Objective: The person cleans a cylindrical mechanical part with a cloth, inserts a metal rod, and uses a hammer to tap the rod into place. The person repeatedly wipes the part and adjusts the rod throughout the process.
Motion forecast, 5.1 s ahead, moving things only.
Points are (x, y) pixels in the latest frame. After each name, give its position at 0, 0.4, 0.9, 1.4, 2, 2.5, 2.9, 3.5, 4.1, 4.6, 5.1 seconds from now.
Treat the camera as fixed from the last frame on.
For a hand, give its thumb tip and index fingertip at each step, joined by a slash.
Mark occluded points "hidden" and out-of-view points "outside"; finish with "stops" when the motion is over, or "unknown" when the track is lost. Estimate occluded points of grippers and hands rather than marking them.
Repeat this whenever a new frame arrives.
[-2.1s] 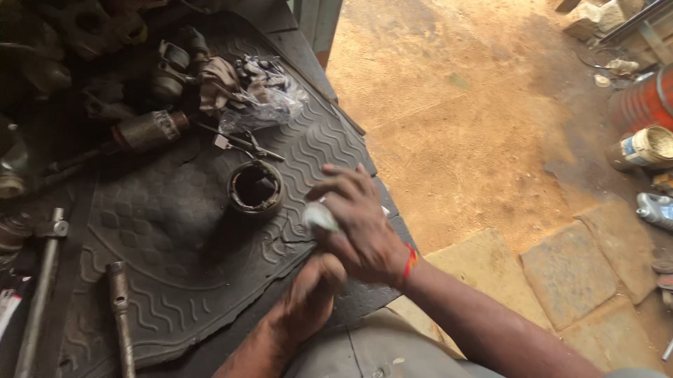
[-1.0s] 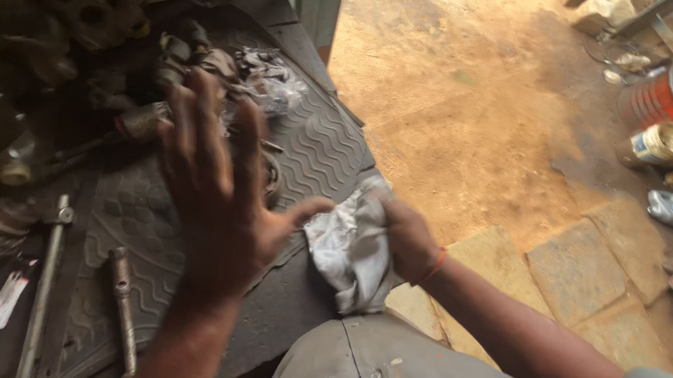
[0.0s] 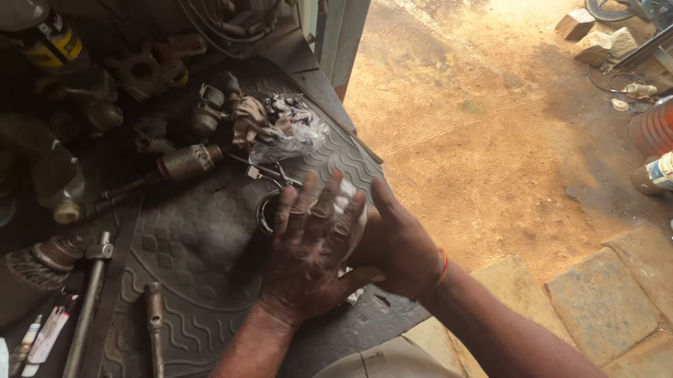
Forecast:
white cloth rag: (345, 215) (341, 278) (433, 245) (372, 238) (386, 236) (384, 226) (381, 226) (365, 211) (367, 220) (346, 293) (346, 293)
grey cylindrical motor housing: (273, 215) (273, 215) (273, 215) (287, 212) (322, 209) (339, 214) (348, 218) (354, 217) (319, 204) (173, 227) (144, 234)
left hand: (384, 274)/(362, 196) (325, 213)/(329, 230) (354, 299)/(334, 255) (320, 235)/(274, 187) (338, 227)/(314, 186) (343, 228)/(320, 192) (348, 234)/(323, 198) (353, 250)/(330, 206) (342, 226)/(295, 184) (148, 230)/(165, 213) (120, 241)/(158, 219)
right hand: (385, 186)/(315, 223) (371, 294)/(314, 271) (475, 196)/(421, 203) (376, 219)/(365, 197) (406, 242)/(409, 228) (408, 242)/(404, 208) (403, 236)/(398, 219) (396, 314)/(393, 289) (414, 245)/(405, 244) (266, 211)/(261, 193) (204, 190)/(179, 146)

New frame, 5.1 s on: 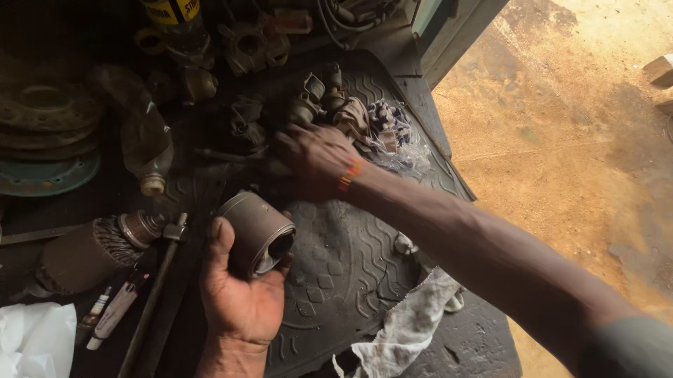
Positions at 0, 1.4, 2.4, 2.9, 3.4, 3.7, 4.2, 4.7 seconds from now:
grey cylindrical motor housing: (254, 233) (402, 243) (405, 231) (411, 231) (409, 232) (403, 228) (385, 222) (385, 226)
motor armature with metal shaft: (271, 163) (459, 270) (422, 233) (410, 229) (405, 229) (407, 229) (400, 227) (394, 231)
left hand: (218, 227)/(243, 205) (396, 241)/(392, 223) (398, 225)/(413, 213) (401, 236)/(415, 212) (411, 242)/(420, 215) (390, 231)/(406, 205) (370, 224)/(401, 202) (369, 224)/(398, 203)
right hand: (282, 179)/(268, 129) (434, 297)/(459, 240) (423, 265)/(432, 257) (414, 267)/(423, 260) (412, 268)/(415, 257) (408, 273)/(420, 248) (405, 256)/(418, 236) (399, 255)/(413, 241)

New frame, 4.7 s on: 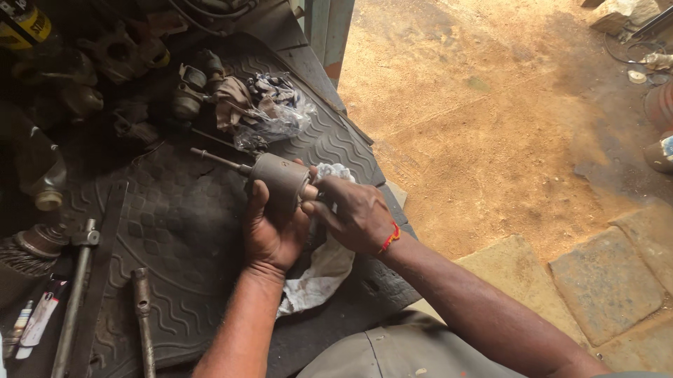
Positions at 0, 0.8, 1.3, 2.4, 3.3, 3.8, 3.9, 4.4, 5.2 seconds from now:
white cloth rag: (324, 271) (324, 271) (324, 271) (324, 271) (324, 271) (252, 312) (239, 319) (252, 325) (252, 325)
grey cylindrical motor housing: (279, 182) (281, 185) (281, 186) (287, 183) (302, 218) (250, 163) (265, 161) (343, 196) (340, 204)
motor armature with metal shaft: (279, 182) (281, 185) (281, 186) (288, 183) (332, 216) (267, 160) (285, 157) (357, 202) (350, 207)
left hand: (256, 181)/(291, 158) (257, 187)/(283, 165) (256, 188)/(288, 165) (261, 186)/(296, 168) (312, 231)/(321, 222) (261, 177)/(266, 170) (282, 182)/(287, 172) (345, 233)/(351, 196) (360, 238)/(298, 185)
right hand: (305, 207)/(318, 192) (310, 212)/(319, 182) (308, 217)/(317, 186) (313, 215)/(313, 179) (356, 231)/(352, 200) (297, 315)/(269, 292) (279, 333)/(244, 301) (381, 219)/(381, 203) (399, 226)/(408, 214)

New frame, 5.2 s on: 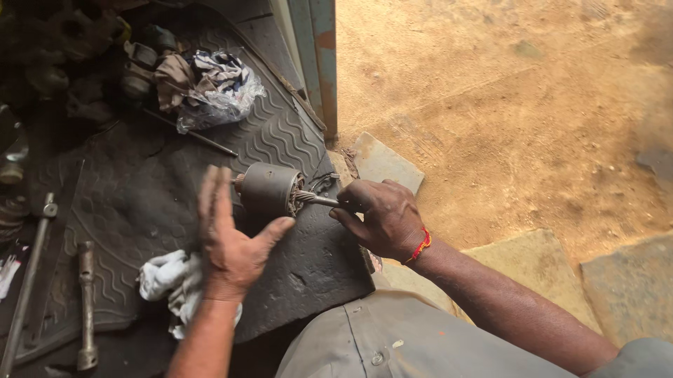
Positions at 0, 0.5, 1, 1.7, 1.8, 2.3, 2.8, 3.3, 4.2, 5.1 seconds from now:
left hand: (293, 225)/(228, 170) (299, 210)/(238, 174) (300, 212)/(241, 176) (303, 214)/(241, 177) (303, 214)/(242, 177) (305, 217)/(242, 180) (302, 219)/(242, 182) (303, 218)/(242, 182) (301, 217)/(240, 181) (296, 212)/(240, 173)
right hand: (335, 215)/(344, 204) (341, 213)/(352, 208) (331, 217)/(337, 198) (324, 217)/(331, 204) (323, 213)/(338, 208) (321, 212)/(332, 206) (316, 212)/(321, 208) (312, 205)/(325, 212) (346, 200)/(345, 204) (323, 211)/(329, 209)

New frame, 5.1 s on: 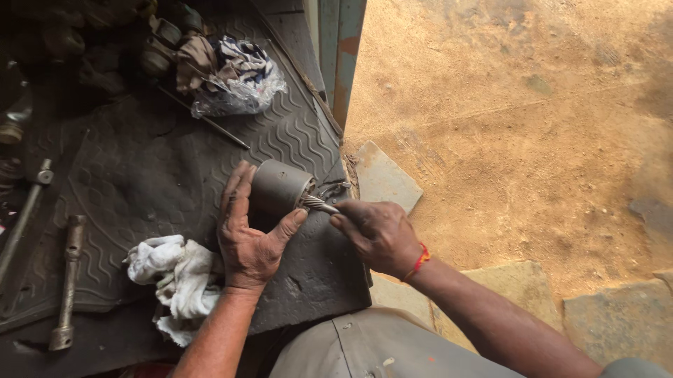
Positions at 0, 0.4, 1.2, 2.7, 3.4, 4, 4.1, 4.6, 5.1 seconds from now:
grey cylindrical motor housing: (282, 189) (282, 189) (286, 196) (292, 200) (283, 179) (302, 183) (295, 189) (270, 192) (271, 191)
motor armature with metal shaft: (296, 196) (297, 198) (299, 201) (292, 202) (265, 179) (106, 166) (112, 164) (163, 133) (221, 161)
left hand: (306, 215)/(255, 169) (305, 214)/(255, 169) (301, 214)/(256, 169) (272, 208)/(234, 165) (245, 184)/(285, 137) (114, 195)/(132, 150) (102, 179)/(136, 145) (116, 127)/(170, 102) (196, 155)/(212, 127)
right hand: (333, 218)/(338, 217) (339, 221)/(341, 217) (338, 223)/(343, 221) (335, 241)/(350, 191) (281, 216)/(290, 154) (288, 197)/(297, 172) (278, 211)/(291, 175) (249, 229)/(270, 163) (243, 226)/(267, 161)

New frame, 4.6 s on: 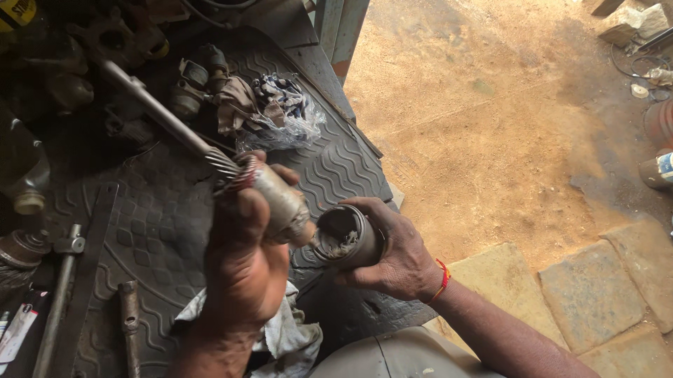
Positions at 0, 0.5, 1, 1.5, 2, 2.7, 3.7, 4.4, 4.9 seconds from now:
grey cylindrical motor housing: (347, 236) (351, 236) (339, 234) (354, 222) (351, 230) (353, 217) (358, 213) (353, 210) (348, 212)
motor armature with metal shaft: (268, 200) (313, 215) (312, 222) (318, 225) (315, 231) (323, 220) (348, 215) (357, 210) (355, 212)
left hand: (241, 205)/(262, 162) (306, 217)/(297, 180) (303, 207)/(309, 197) (289, 215)/(303, 220) (313, 257)/(289, 228) (312, 247)/(312, 199) (319, 229)/(322, 192) (315, 221)/(325, 166) (317, 237)/(323, 179)
right hand: (339, 279)/(341, 206) (336, 279)/(339, 204) (328, 276)/(337, 203) (354, 257)/(342, 193) (359, 265)/(344, 198) (372, 258)/(377, 184) (378, 254)/(382, 181) (395, 228)/(396, 196) (395, 226)/(394, 196)

